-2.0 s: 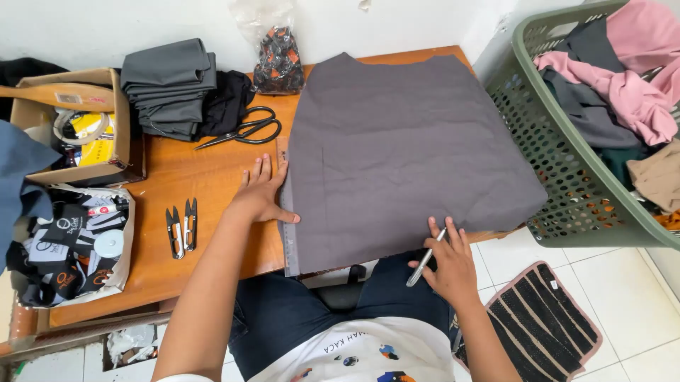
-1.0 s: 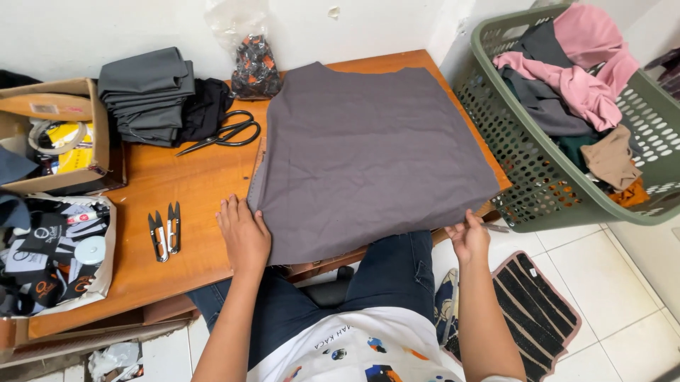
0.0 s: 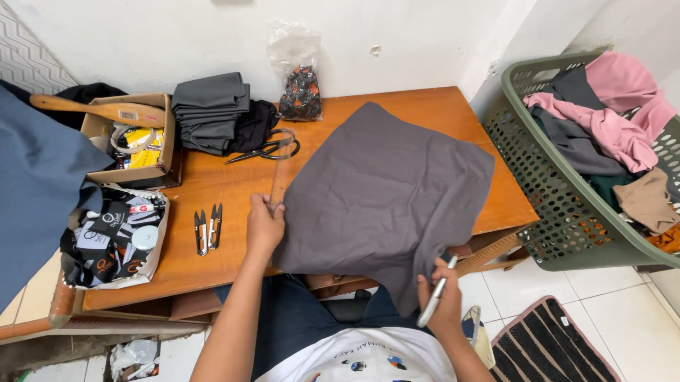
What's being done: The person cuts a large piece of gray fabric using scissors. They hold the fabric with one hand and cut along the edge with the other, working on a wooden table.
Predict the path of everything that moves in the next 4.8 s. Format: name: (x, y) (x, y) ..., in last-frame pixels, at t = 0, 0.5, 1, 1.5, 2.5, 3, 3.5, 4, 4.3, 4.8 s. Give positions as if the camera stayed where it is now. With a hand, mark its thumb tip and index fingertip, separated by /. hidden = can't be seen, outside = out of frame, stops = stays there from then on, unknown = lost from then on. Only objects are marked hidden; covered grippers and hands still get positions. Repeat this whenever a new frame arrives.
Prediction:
large gray fabric piece: (382, 199) (338, 179) (327, 183) stops
clear plastic ruler: (279, 186) (293, 103) (370, 176) (315, 167) (221, 153) (223, 177) stops
silver pen: (437, 292) (360, 270) (371, 208) (326, 175) (221, 157) (232, 158) stops
large black scissors: (262, 151) (262, 151) (262, 151) (262, 151) (262, 151) (265, 152) (264, 154) (262, 144) (291, 85) (427, 166)
left hand: (279, 205)/(270, 205) (263, 138)/(265, 125) (360, 219)/(352, 199) (279, 231)/(281, 217) (193, 234)/(182, 229) (206, 231)/(188, 225) (207, 232)/(191, 227) (236, 236)/(237, 220) (235, 234)/(238, 219) (249, 231)/(238, 226)
right hand: (421, 279)/(434, 278) (343, 268)/(333, 249) (361, 225)/(359, 216) (331, 190)/(329, 188) (235, 158)/(235, 151) (272, 139)/(277, 141) (271, 159)/(271, 146) (275, 143)/(267, 134) (282, 90)/(301, 77) (415, 177)/(436, 167)

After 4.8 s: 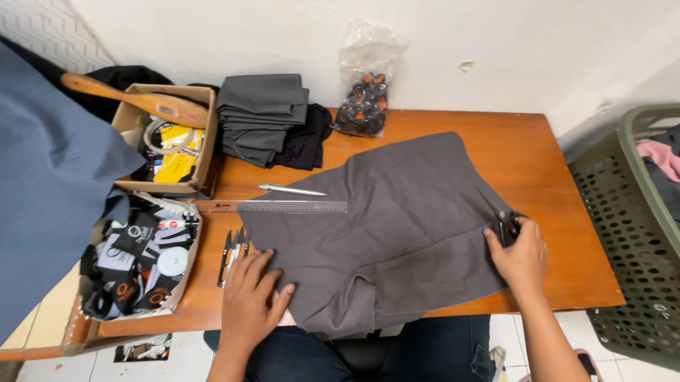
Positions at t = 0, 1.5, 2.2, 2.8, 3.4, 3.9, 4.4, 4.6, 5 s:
large gray fabric piece: (382, 231) (434, 260) (423, 223) (416, 230) (386, 222) (381, 221) (385, 220) (389, 222) (412, 230)
large black scissors: (504, 221) (624, 339) (593, 249) (540, 325) (479, 332) (544, 321) (515, 346) (515, 336) (547, 337)
left hand: (293, 285)/(280, 275) (341, 211)/(333, 185) (365, 229)/(366, 195) (372, 241)/(361, 207) (375, 235)/(374, 198) (460, 260)/(451, 226) (458, 243)/(447, 210) (459, 243)/(449, 209) (477, 348)/(479, 369)
right hand: (488, 233)/(516, 224) (616, 328)/(623, 326) (568, 243)/(594, 247) (525, 319)/(527, 323) (458, 325)/(461, 327) (521, 316)/(530, 320) (502, 338)/(501, 340) (499, 328)/(504, 331) (530, 336)/(533, 335)

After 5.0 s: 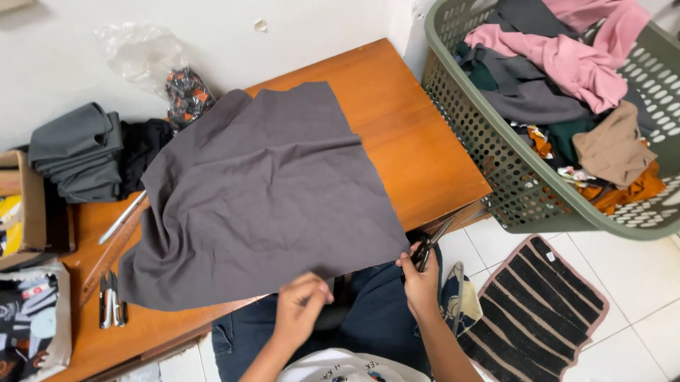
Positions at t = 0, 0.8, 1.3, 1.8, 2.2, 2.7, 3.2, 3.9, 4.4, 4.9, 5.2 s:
large black scissors: (427, 247) (403, 301) (387, 338) (379, 330) (375, 324) stops
left hand: (323, 287)/(329, 304) (342, 264)/(356, 273) (353, 272)/(366, 277) (357, 276)/(360, 276) (361, 276)/(362, 284) (356, 278)/(357, 281) (358, 279)/(359, 282) (365, 282)/(363, 283) (363, 283)/(361, 283) (364, 284)/(363, 286) (364, 284)/(365, 288)
right hand: (406, 253)/(409, 251) (404, 319)/(393, 296) (400, 368)/(374, 346) (390, 352)/(366, 336) (381, 342)/(364, 331) (373, 335)/(363, 333) (375, 332)/(365, 332) (375, 331)/(368, 333) (376, 334)/(368, 337) (375, 335)/(369, 339) (378, 330)/(368, 336)

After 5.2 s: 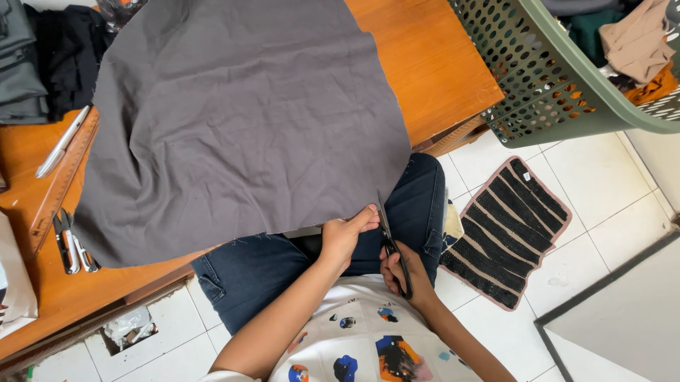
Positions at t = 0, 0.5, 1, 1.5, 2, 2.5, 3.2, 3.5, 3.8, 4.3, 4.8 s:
right hand: (393, 250)/(379, 259) (392, 249)/(378, 258) (391, 248)/(378, 256) (390, 249)/(380, 256) (392, 245)/(379, 256) (390, 243)/(378, 254) (389, 242)/(378, 254) (390, 241)/(378, 253) (385, 242)/(377, 253) (388, 240)/(377, 251) (389, 237)/(376, 250)

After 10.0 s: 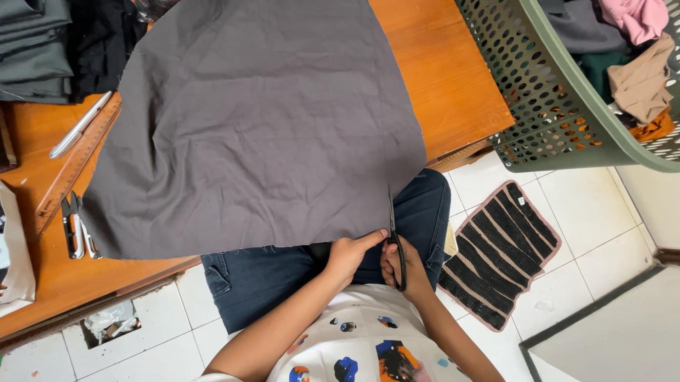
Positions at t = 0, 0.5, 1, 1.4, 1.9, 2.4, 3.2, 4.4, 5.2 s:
left hand: (395, 227)/(381, 236) (394, 228)/(378, 233) (398, 231)/(377, 237) (399, 235)/(379, 238) (398, 239)/(378, 239) (396, 239)/(377, 239) (397, 232)/(380, 241) (385, 236)/(380, 245) (378, 234)/(377, 244)
right hand: (391, 240)/(381, 251) (395, 239)/(382, 252) (394, 232)/(380, 245) (395, 233)/(382, 247) (393, 233)/(382, 247) (392, 233)/(383, 246) (392, 234)/(383, 250) (385, 235)/(377, 251) (409, 241)/(379, 251)

